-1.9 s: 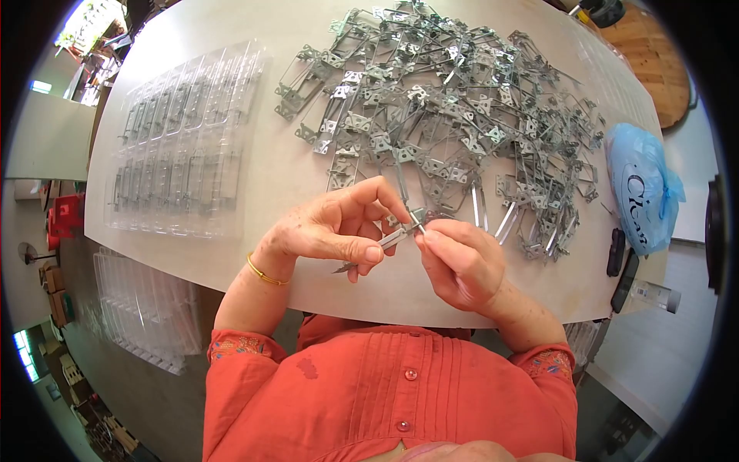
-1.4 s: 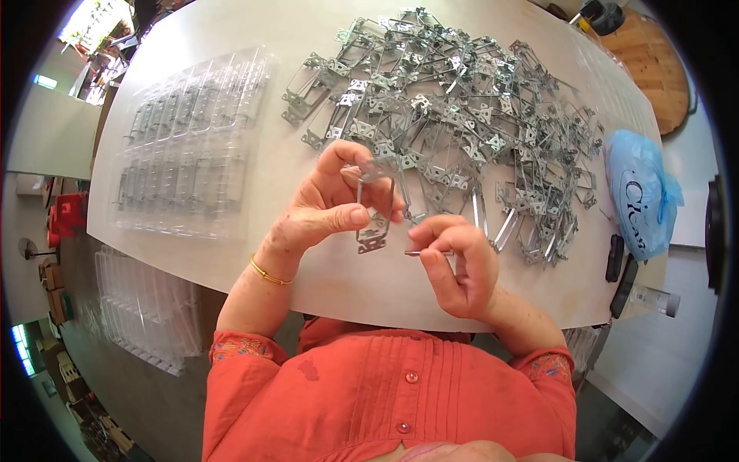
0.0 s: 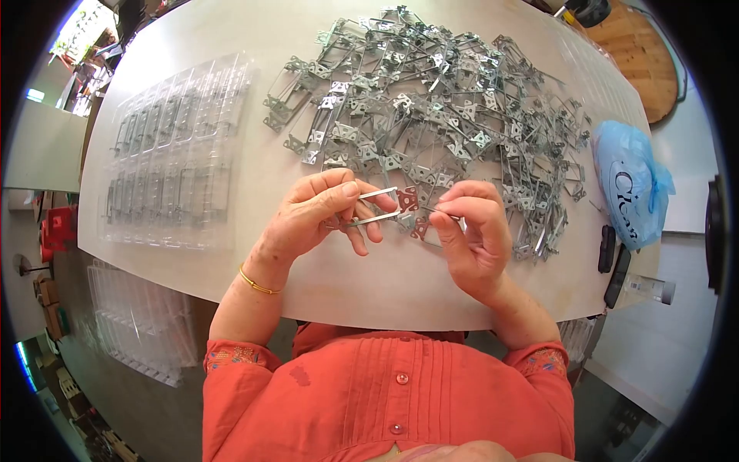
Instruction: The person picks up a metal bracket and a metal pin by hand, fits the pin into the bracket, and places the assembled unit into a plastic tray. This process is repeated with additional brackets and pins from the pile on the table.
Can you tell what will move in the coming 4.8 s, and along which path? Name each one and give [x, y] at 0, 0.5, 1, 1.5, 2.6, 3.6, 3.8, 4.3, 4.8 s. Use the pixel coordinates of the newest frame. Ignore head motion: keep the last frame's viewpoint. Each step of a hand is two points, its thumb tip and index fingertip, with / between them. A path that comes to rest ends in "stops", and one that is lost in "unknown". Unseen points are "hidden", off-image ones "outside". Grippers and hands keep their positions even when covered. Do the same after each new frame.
metal bracket: [376, 207] [381, 219] [382, 230] [366, 242] [373, 205] [380, 221] [380, 217] [387, 217] [378, 214]
metal pin: [436, 211] [426, 212] [420, 219] [413, 226] [406, 191] [444, 208] [428, 217] [412, 200] [426, 205]
left hand: [352, 179]/[345, 211] [365, 202]/[378, 216] [361, 208]/[366, 229] [341, 213]/[327, 239] [359, 210]/[336, 228] [361, 217]/[372, 236] [359, 205]/[365, 224] [379, 228]/[360, 237] [377, 224]/[356, 229]
right hand: [434, 216]/[448, 207] [425, 230]/[435, 219] [422, 234]/[427, 218] [424, 223]/[420, 220] [428, 216]/[422, 190] [465, 203]/[467, 200] [435, 230]/[449, 214] [420, 220]/[430, 213] [438, 213]/[428, 225]

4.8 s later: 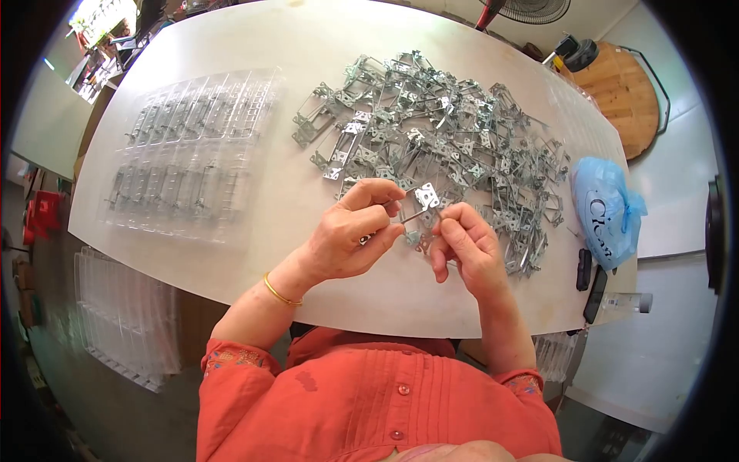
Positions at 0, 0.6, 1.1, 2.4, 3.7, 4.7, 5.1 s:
metal bracket: [402, 219] [385, 205] [385, 227] [210, 109] hidden [228, 108] [228, 108]
metal pin: [440, 215] [453, 191] [463, 204] [367, 279] [364, 284] [359, 292] [359, 294]
left hand: [400, 228]/[382, 231] [390, 217]/[396, 191] [399, 224]/[403, 209] [214, 112]/[211, 115] [263, 113]/[258, 113] [369, 216]/[346, 193] [374, 188]/[373, 167]
right hand: [449, 221]/[440, 231] [456, 204]/[449, 200] [462, 218]/[458, 210] [376, 281]/[379, 275] [378, 282]/[382, 275] [376, 295]/[385, 294] [375, 297]/[382, 294]

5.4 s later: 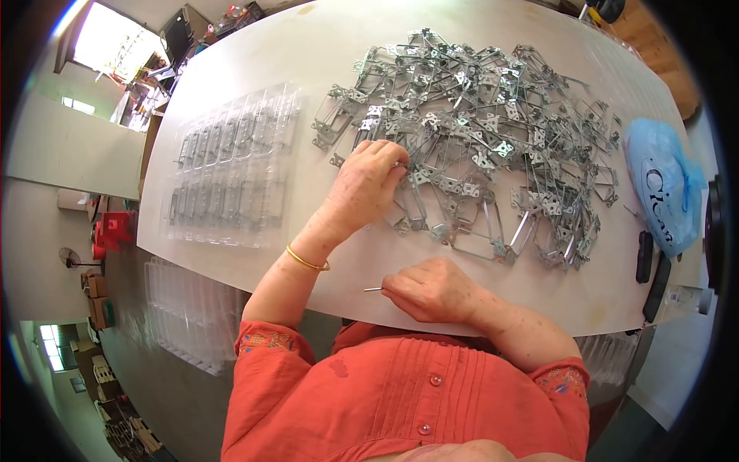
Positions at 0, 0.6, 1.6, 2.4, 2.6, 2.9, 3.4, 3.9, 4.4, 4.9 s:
metal pin: [374, 289] [375, 286] [429, 210] [414, 184] [422, 181] [433, 176] [431, 180] [428, 186] [422, 186] [427, 195]
metal bracket: [411, 199] [402, 193] [415, 183] [410, 195] [415, 191] [407, 187] [409, 192] [408, 197] [413, 209] [419, 221]
left hand: [398, 168]/[404, 156] [378, 157]/[380, 156] [356, 154]/[361, 155] [366, 171]/[379, 186] [372, 178]/[382, 191] [370, 176]/[375, 187] [376, 187]/[378, 193] [381, 196]/[374, 195] [388, 206]/[387, 204] [391, 221]/[386, 223]
right hand: [393, 293]/[398, 290] [394, 290]/[397, 288] [438, 222]/[443, 211] [422, 191]/[425, 184] [432, 186]/[436, 176] [439, 188]/[442, 180] [437, 191]/[438, 185] [437, 197]/[437, 194] [430, 193]/[425, 183] [433, 196]/[429, 212]

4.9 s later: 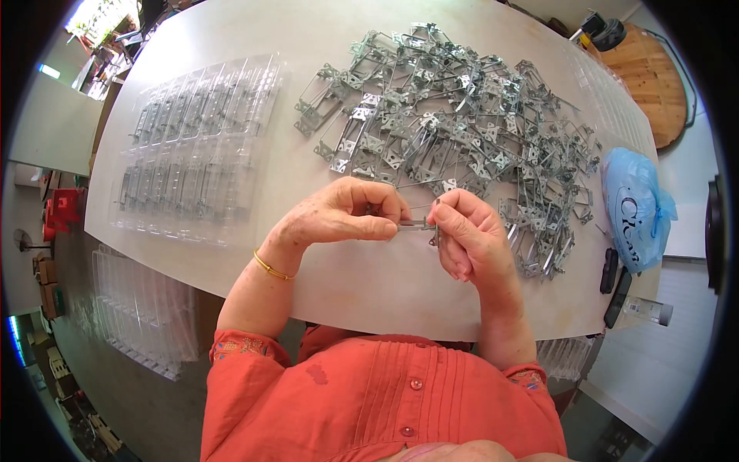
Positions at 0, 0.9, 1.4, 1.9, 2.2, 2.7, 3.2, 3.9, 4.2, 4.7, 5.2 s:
metal pin: [438, 204] [462, 192] [446, 196] [442, 197] [446, 234] [429, 218] [434, 198] [440, 200] [431, 203] [443, 199] [438, 198]
metal bracket: [406, 224] [395, 188] [400, 195] [402, 205] [402, 214] [389, 227] [397, 200] [397, 197] [401, 210] [391, 200] [382, 216]
left hand: [396, 229]/[387, 229] [378, 180]/[380, 189] [377, 180]/[382, 192] [380, 192]/[381, 203] [378, 197]/[378, 210] [361, 211]/[365, 223] [384, 196]/[382, 204] [391, 190]/[390, 196] [388, 191]/[391, 202] [370, 202]/[404, 165] [370, 192]/[408, 198]
right hand: [446, 207]/[437, 222] [473, 197]/[475, 189] [448, 210]/[458, 200] [441, 212]/[453, 206] [434, 226]/[449, 218] [435, 212]/[436, 203] [439, 212]/[443, 204] [441, 211]/[444, 208] [433, 216]/[437, 208] [447, 210]/[442, 212] [444, 214]/[439, 205]

